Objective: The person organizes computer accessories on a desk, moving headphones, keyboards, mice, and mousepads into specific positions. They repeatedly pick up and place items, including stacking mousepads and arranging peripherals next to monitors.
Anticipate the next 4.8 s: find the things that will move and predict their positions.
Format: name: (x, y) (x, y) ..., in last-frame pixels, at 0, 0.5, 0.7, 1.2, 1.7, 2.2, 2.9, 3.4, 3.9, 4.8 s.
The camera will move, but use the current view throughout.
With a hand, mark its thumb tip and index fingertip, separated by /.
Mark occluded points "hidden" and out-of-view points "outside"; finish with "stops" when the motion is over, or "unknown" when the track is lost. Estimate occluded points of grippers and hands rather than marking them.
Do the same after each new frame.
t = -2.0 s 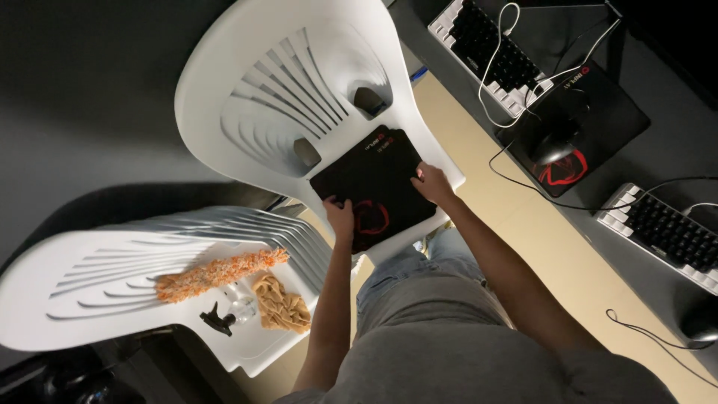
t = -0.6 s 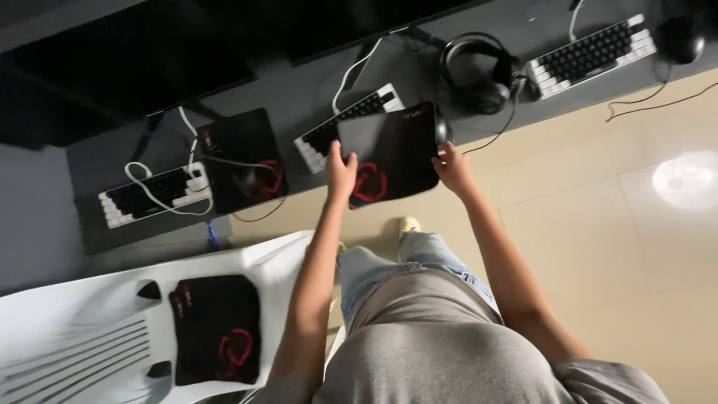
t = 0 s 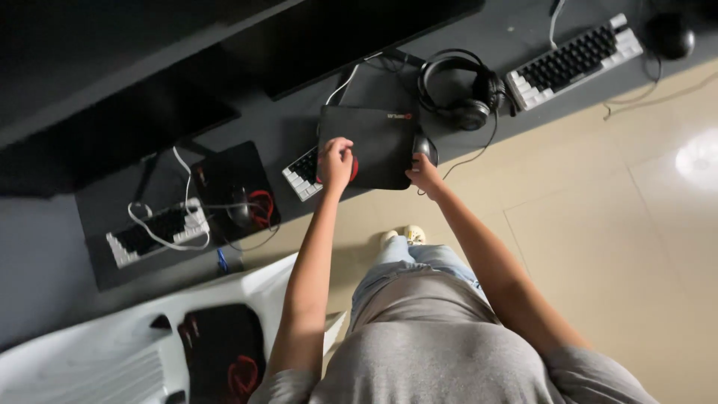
black mousepad with red logo: (368, 147) (286, 123) stops
black over-ear headphones: (459, 90) (459, 90) (459, 90) (374, 100) (401, 114) (429, 71) outside outside outside outside
left hand: (348, 149)/(349, 143) (366, 151)/(367, 140) (384, 146)/(376, 120) (395, 130)/(371, 118) (394, 149)/(382, 136) (420, 137)/(374, 82) (395, 11)/outside outside outside outside
right hand: (407, 172)/(410, 155) (428, 147)/(427, 139) (435, 130)/(441, 118) (400, 127)/(414, 104) (425, 146)/(432, 102) (436, 125)/(462, 54) outside outside outside outside

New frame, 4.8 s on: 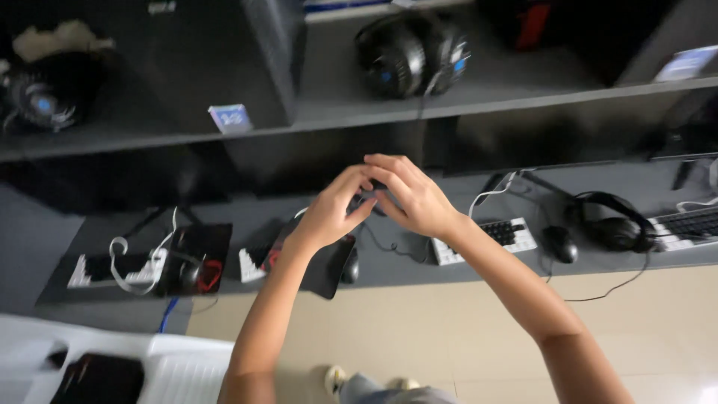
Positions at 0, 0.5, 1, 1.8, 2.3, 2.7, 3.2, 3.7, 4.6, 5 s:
black mousepad with red logo: (314, 263) (335, 292) (346, 288) (360, 292) (340, 306) (366, 303) (381, 306) (388, 294) (410, 300) (403, 288)
black wired mouse: (350, 266) (350, 266) (350, 266) (370, 288) (375, 294) (397, 295) (413, 298) (421, 269) (413, 289) (411, 289)
left hand: (373, 202)/(373, 175) (334, 297)/(329, 288) (339, 317)/(326, 312) (362, 303)/(358, 295) (341, 298)/(336, 291) (367, 306)/(362, 295) (379, 307)/(375, 299) (369, 303)/(357, 294) (378, 320)/(382, 298) (380, 291)/(377, 283)
right hand: (379, 194)/(369, 167) (376, 284)/(369, 275) (386, 283)/(388, 263) (378, 281)/(372, 270) (379, 332)/(387, 301) (406, 327)/(409, 300) (413, 324)/(437, 299) (423, 288)/(444, 273) (410, 317)/(426, 291) (411, 318)/(425, 292)

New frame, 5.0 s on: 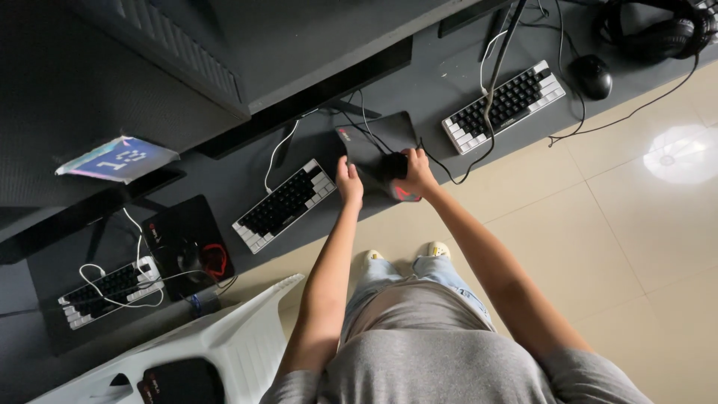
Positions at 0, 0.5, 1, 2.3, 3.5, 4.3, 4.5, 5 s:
black wired mouse: (394, 165) (397, 159) (401, 167) (389, 190) stops
left hand: (353, 164)/(347, 155) (363, 184)/(353, 174) (370, 182)/(360, 171) (364, 183)/(357, 166) (362, 204)/(356, 203) (374, 215)/(370, 209) (370, 212)/(369, 208) (368, 211)/(370, 212)
right hand: (396, 181)/(403, 149) (394, 173)/(407, 140) (399, 164)/(416, 136) (426, 154)/(424, 139) (432, 176)/(428, 172) (406, 201)/(403, 190) stops

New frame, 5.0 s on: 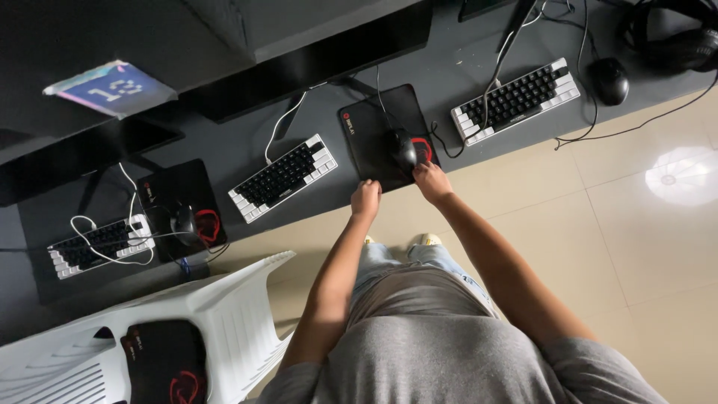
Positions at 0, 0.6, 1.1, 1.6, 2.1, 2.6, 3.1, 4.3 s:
black mousepad with red logo: (388, 137) (427, 111) stops
black and white keyboard: (283, 178) (283, 178) (330, 154) (330, 149) (338, 146) (345, 145) (343, 150) (327, 110)
left hand: (377, 191)/(379, 191) (343, 188)/(338, 183) (322, 184)/(292, 182) (318, 176)/(295, 174) (322, 173)/(298, 170) (324, 174)/(301, 169) (331, 184)/(302, 177) (326, 257)/(322, 251)
right hand: (414, 182)/(416, 176) (394, 169)/(395, 156) (387, 145)/(396, 131) (392, 150)/(405, 139) (397, 152)/(408, 140) (400, 152)/(409, 140) (395, 159)/(404, 146) (353, 230)/(343, 215)

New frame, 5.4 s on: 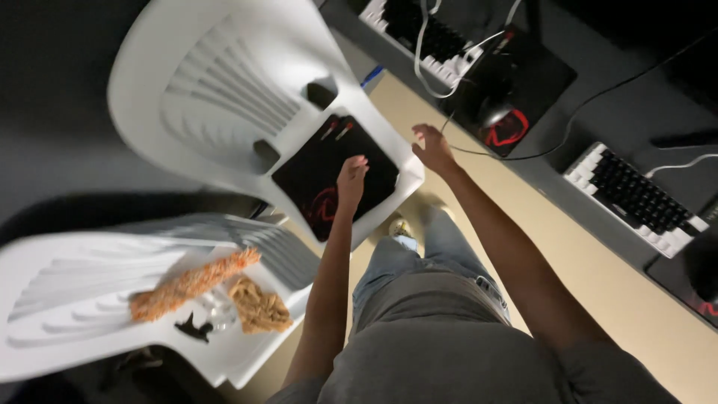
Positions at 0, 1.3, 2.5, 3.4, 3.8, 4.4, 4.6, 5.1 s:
stack of black mousepads: (332, 176) (332, 176) (332, 176) (340, 157) (346, 157) (336, 144) stops
left hand: (361, 164)/(360, 157) (445, 99)/(444, 94) (382, 132)/(382, 122) (330, 194)/(305, 190) (323, 183)/(319, 190) (328, 174)/(305, 174) stops
right hand: (412, 146)/(412, 129) (437, 71)/(450, 17) (391, 126)/(388, 103) (384, 151)/(393, 128) (385, 149)/(396, 136) (365, 149)/(383, 125) (370, 147)/(387, 127) (381, 122)/(389, 126)

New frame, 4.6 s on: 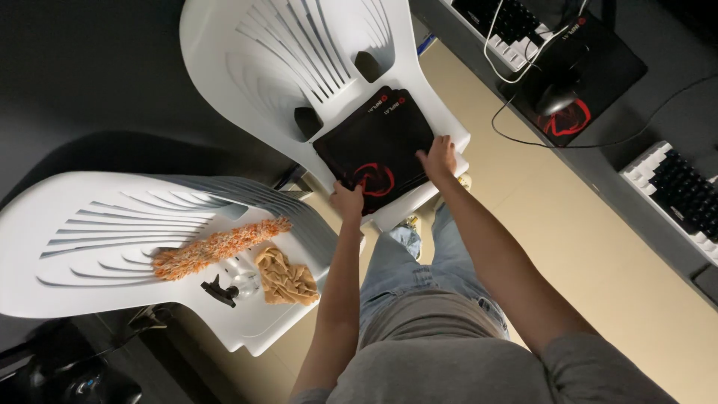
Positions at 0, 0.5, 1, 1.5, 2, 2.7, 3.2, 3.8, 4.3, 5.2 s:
stack of black mousepads: (375, 149) (376, 148) (374, 150) (375, 150) (370, 152) (356, 156) (410, 187) (539, 330) (566, 344) (685, 334)
left hand: (360, 185)/(337, 181) (359, 181)/(336, 176) (359, 185)/(335, 180) (356, 185)/(333, 181) (350, 187)/(328, 186) (341, 182)/(344, 178) (419, 210)/(422, 198) (530, 338)/(530, 324) (550, 318)/(544, 315) (684, 304)/(668, 300)
right hand: (414, 160)/(436, 141) (431, 136)/(439, 140) (423, 160)/(441, 133) (384, 178)/(382, 151) (362, 150)/(370, 117) (400, 155)/(406, 131) (435, 230)/(418, 199) (573, 354)/(563, 340) (597, 390)/(596, 379) (703, 374)/(688, 382)

